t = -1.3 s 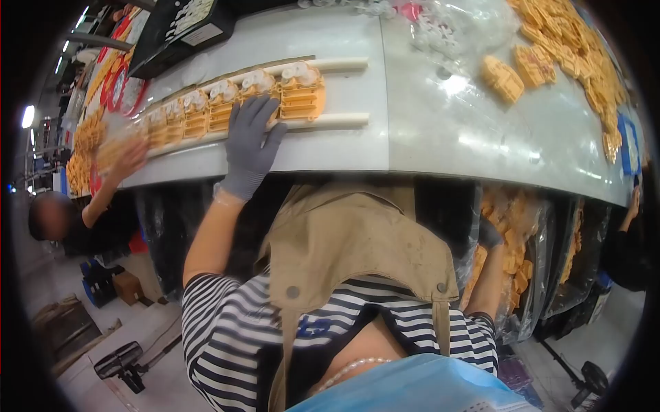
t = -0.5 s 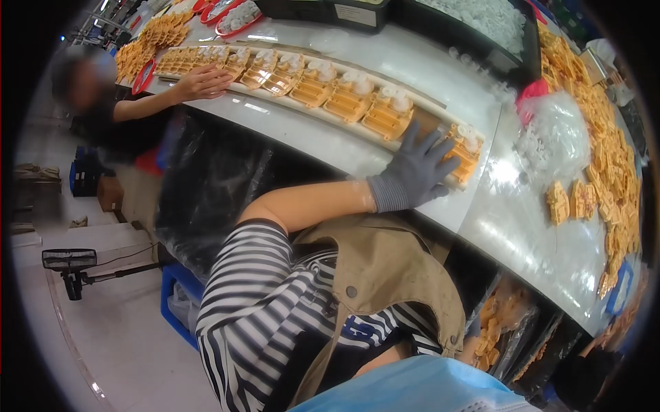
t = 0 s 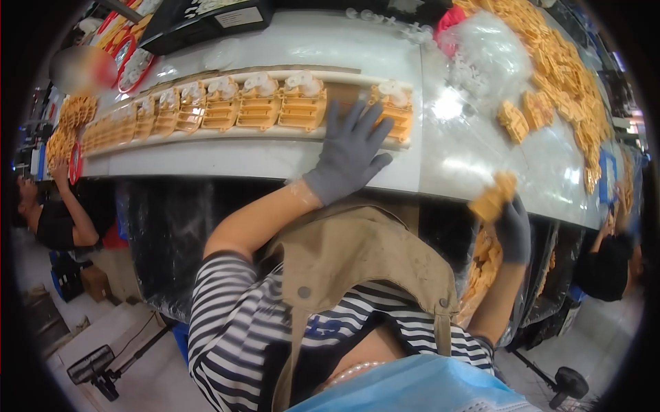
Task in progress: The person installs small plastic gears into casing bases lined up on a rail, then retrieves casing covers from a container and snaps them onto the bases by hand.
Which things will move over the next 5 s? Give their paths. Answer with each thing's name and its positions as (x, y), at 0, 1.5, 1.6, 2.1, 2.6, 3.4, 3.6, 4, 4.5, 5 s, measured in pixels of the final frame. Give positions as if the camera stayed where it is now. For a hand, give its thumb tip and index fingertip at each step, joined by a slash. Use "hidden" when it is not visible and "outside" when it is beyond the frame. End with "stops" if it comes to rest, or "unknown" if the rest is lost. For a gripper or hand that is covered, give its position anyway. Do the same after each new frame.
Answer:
orange casing base with gears: (392, 111) (439, 166) (440, 169) (450, 163) (439, 152) (443, 155) (444, 158) (456, 178) (449, 130) (464, 173)
orange casing cover: (493, 197) (438, 158) (439, 162) (450, 156) (438, 145) (442, 150) (442, 153) (455, 173) (448, 125) (465, 166)
left hand: (386, 159)/(386, 120) (433, 187)/(435, 139) (436, 189)/(438, 142) (442, 180)/(443, 138) (439, 169)/(437, 132) (439, 176)/(448, 134) (433, 176)/(447, 132) (437, 188)/(456, 150) (432, 138)/(424, 95) (453, 170)/(457, 148)
right hand: (507, 198)/(498, 185) (453, 143)/(455, 146) (455, 143)/(453, 149) (446, 156)/(456, 135) (449, 136)/(453, 131) (484, 114)/(460, 137) (507, 134)/(468, 135) (504, 173)/(462, 162) (526, 158)/(504, 113) (437, 183)/(472, 156)

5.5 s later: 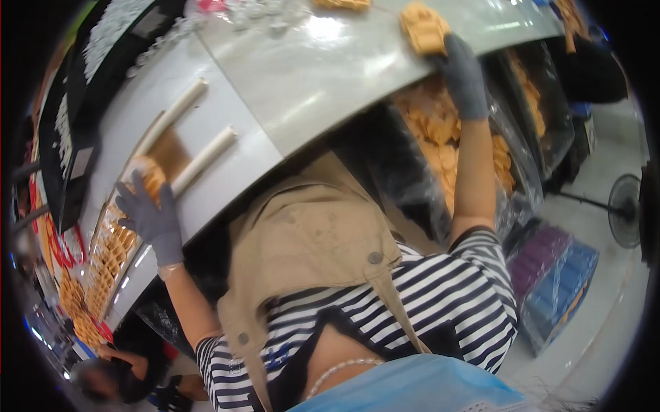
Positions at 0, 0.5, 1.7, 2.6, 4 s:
orange casing base with gears: (425, 31) hidden outside stops
orange casing base with gears: (147, 177) (189, 137) (182, 133) (190, 128) (215, 161)
orange casing cover: (424, 27) hidden outside stops
orange casing cover: hidden hidden (231, 53) (194, 113) (219, 149)
left hand: (168, 181)/(132, 172) (219, 147)/(179, 125) (142, 152)/(156, 133) (172, 124)/(177, 125) (206, 165)/(195, 132)
right hand: (439, 43)/(441, 36) (441, 154)/(441, 152) (234, 53)/(218, 40) (174, 111)/(168, 78) (205, 144)/(203, 101)

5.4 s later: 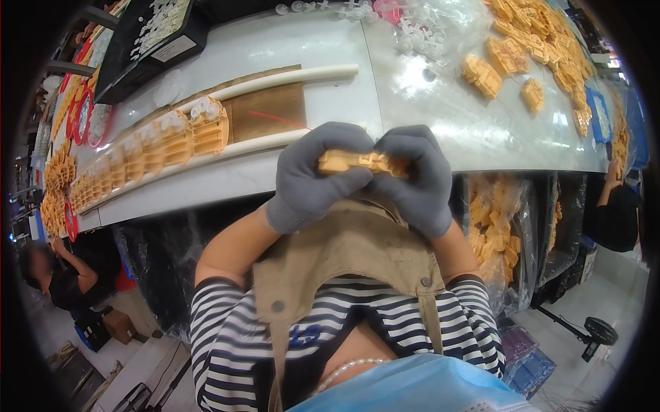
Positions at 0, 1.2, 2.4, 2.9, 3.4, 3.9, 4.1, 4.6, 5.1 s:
orange casing base with gears: (361, 167) (430, 148) (517, 100) stops
orange casing base with gears: (208, 127) (208, 127) (208, 127) (215, 125) (285, 106) (344, 101) stops
orange casing base with gears: (176, 138) (176, 138) (176, 138) (181, 137) (241, 117) (294, 110) stops
orange casing base with gears: (153, 148) (153, 148) (153, 148) (157, 148) (206, 125) (252, 119) stops
orange casing base with gears: (133, 158) (133, 158) (133, 158) (137, 157) (175, 134) (219, 127) (211, 126) stops
orange casing base with gears: (117, 167) (117, 167) hidden hidden (152, 147) (184, 140) (179, 136) stops
orange casing base with gears: (103, 175) (103, 175) (103, 175) (103, 175) (103, 175) (103, 175) (103, 175) (112, 167) (151, 142)
orange casing base with gears: (93, 182) (93, 182) (93, 182) (93, 182) (93, 182) (93, 182) (93, 182) (99, 176) (128, 156)
orange casing cover: (361, 160) (430, 142) (517, 99) stops
left hand: (365, 176)/(364, 146) (432, 150)/(428, 109) (134, 145)/(109, 149) (149, 147)/(118, 152) (196, 131)/(157, 131) (243, 122)/(189, 114) (170, 132)/(124, 134) (106, 165)/(96, 174) (146, 144)/(126, 157)
right hand: (364, 183)/(379, 144) (466, 144)/(440, 132) (531, 136)/(529, 132) (529, 136)/(528, 132) (528, 136)/(530, 132) (529, 137)/(531, 133) (529, 136)/(531, 132) (537, 168)/(538, 162) (534, 213)/(537, 208)

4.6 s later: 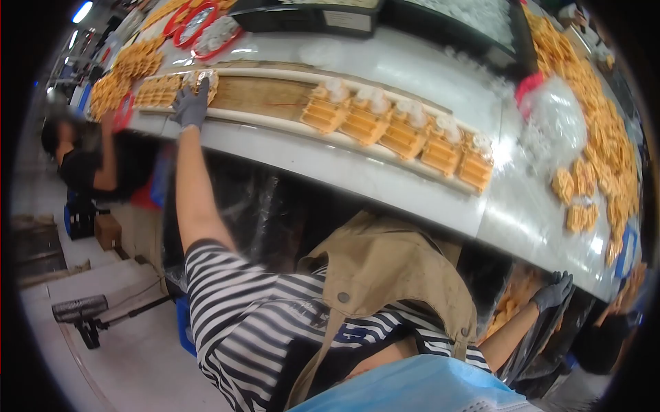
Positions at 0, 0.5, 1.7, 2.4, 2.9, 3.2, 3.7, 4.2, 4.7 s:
orange casing base with gears: (207, 87) (274, 89) (284, 95) stops
orange casing base with gears: (190, 87) (246, 86) (254, 94) stops
small white plastic gear: hidden hidden hidden (308, 58) (320, 83) (319, 85) (321, 85) stops
left hand: (206, 80)/(186, 83) (274, 88)/(240, 86) (319, 127)/(311, 114) (319, 126)/(311, 116) (321, 126)/(312, 114) (321, 126)/(311, 112) (323, 126)/(312, 112) (324, 125)/(313, 112) (310, 124)/(304, 110)
right hand: (567, 278)/(569, 273) (548, 313)/(552, 310) (349, 6)/(359, 1) (305, 52)/(314, 53) (318, 80)/(327, 80) (316, 82)/(324, 82) (320, 82)/(328, 81) (323, 68)/(330, 67) (583, 170)/(578, 161)

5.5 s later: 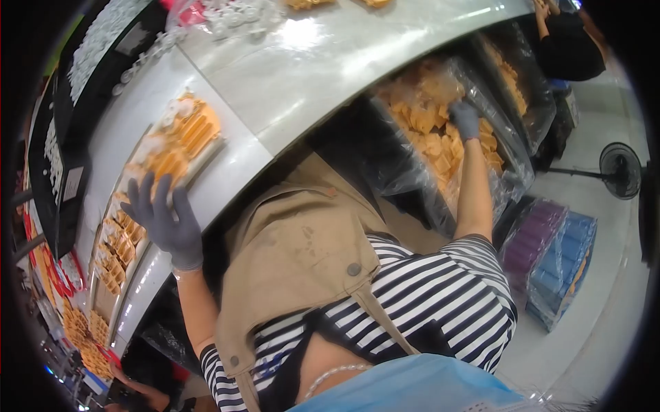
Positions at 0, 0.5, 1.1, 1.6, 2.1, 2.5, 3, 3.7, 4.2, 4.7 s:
orange casing cover: hidden hidden hidden hidden hidden hidden (286, 53) (209, 159) (171, 128) (178, 125)
bunch of orange casing covers: hidden hidden hidden (419, 152) (472, 113) (265, 37) (234, 48) stops
left hand: (174, 188)/(166, 174) (201, 147)/(199, 134) (231, 140)/(235, 125) (209, 145)/(212, 131) (228, 156)/(221, 140) (320, 108)/(312, 62) (295, 85)/(260, 57) (184, 170)/(146, 123) (195, 168)/(153, 145) (199, 150)/(171, 124)
right hand: (447, 110)/(450, 107) (416, 142)/(428, 131) (406, 161)/(419, 137) (419, 156)/(424, 142) (501, 114)/(485, 83) (287, 35)/(287, 22) (306, 52)/(311, 4) (248, 141)/(246, 128) (193, 125)/(214, 118) (186, 129)/(194, 102)

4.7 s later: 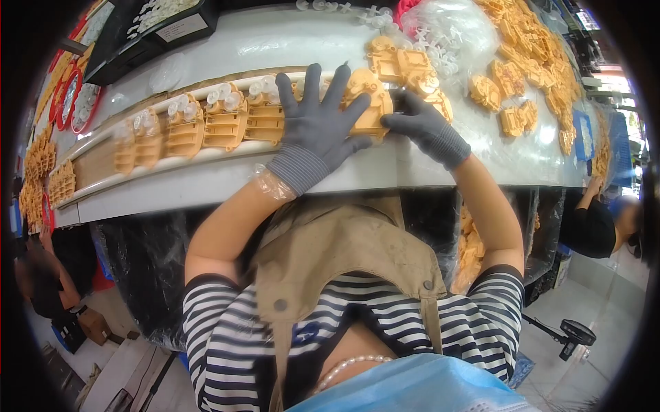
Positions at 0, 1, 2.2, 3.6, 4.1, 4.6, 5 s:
orange casing base with gears: (367, 108) (404, 158) (423, 200) (450, 186) (460, 182) (511, 124) (531, 133)
orange casing cover: (367, 102) (447, 173) (462, 205) (466, 186) (471, 181) (512, 122) (532, 131)
left hand: (366, 136)/(364, 95) (413, 165)/(404, 109) (405, 229)/(401, 161) (431, 187)/(438, 159) (442, 177)/(445, 153) (368, 155)/(368, 123) (354, 155)/(341, 114)
right hand: (383, 117)/(383, 96) (407, 200)/(425, 127) (414, 210)/(439, 181) (426, 186)/(451, 168) (435, 183)/(459, 162) (517, 122)/(530, 128) (460, 84)/(461, 76)

